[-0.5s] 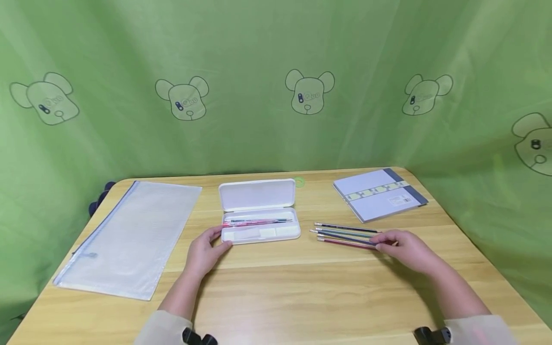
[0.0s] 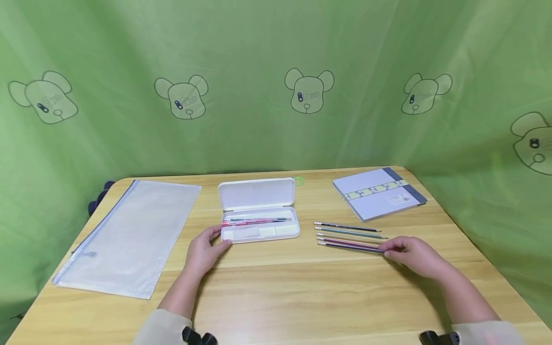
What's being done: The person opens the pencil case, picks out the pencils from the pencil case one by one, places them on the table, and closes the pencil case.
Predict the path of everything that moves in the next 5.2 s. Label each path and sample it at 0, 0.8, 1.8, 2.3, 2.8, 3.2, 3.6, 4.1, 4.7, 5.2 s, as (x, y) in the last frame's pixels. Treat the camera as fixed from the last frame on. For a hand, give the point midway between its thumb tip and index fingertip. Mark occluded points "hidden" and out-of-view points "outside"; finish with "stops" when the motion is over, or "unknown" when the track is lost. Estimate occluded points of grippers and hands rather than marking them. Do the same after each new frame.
teal striped pencil: (258, 219) (258, 219) (258, 219) (258, 219) (258, 219) (258, 219) (257, 218) (258, 214) (278, 209) (318, 219)
right hand: (393, 251) (391, 253) (339, 216) (305, 210) (293, 214) (291, 215) (292, 217) (294, 215) (318, 212) (353, 223)

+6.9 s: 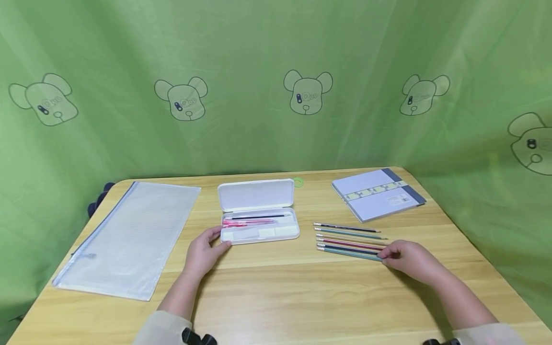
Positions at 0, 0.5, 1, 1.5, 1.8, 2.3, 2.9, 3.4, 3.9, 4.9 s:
dark blue pencil: (256, 217) (256, 217) (256, 217) (256, 217) (256, 217) (256, 217) (257, 219) (262, 214) (287, 214) (349, 247)
right hand: (393, 259) (388, 257) (352, 232) (311, 212) (296, 211) (291, 214) (291, 216) (296, 212) (324, 215) (388, 252)

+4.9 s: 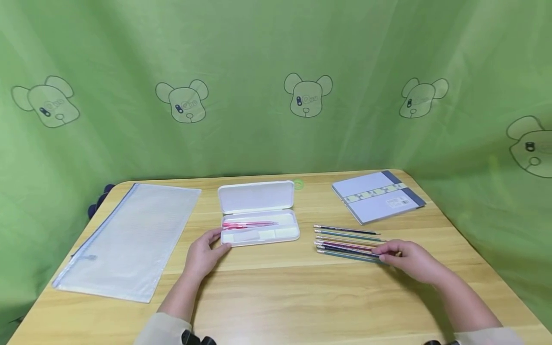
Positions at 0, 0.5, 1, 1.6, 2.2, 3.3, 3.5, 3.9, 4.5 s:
dark blue pencil: (349, 249) (355, 264) stops
right hand: (388, 254) (392, 266) (393, 269) (386, 260) (345, 224) (304, 182) (304, 186) (307, 205) unknown

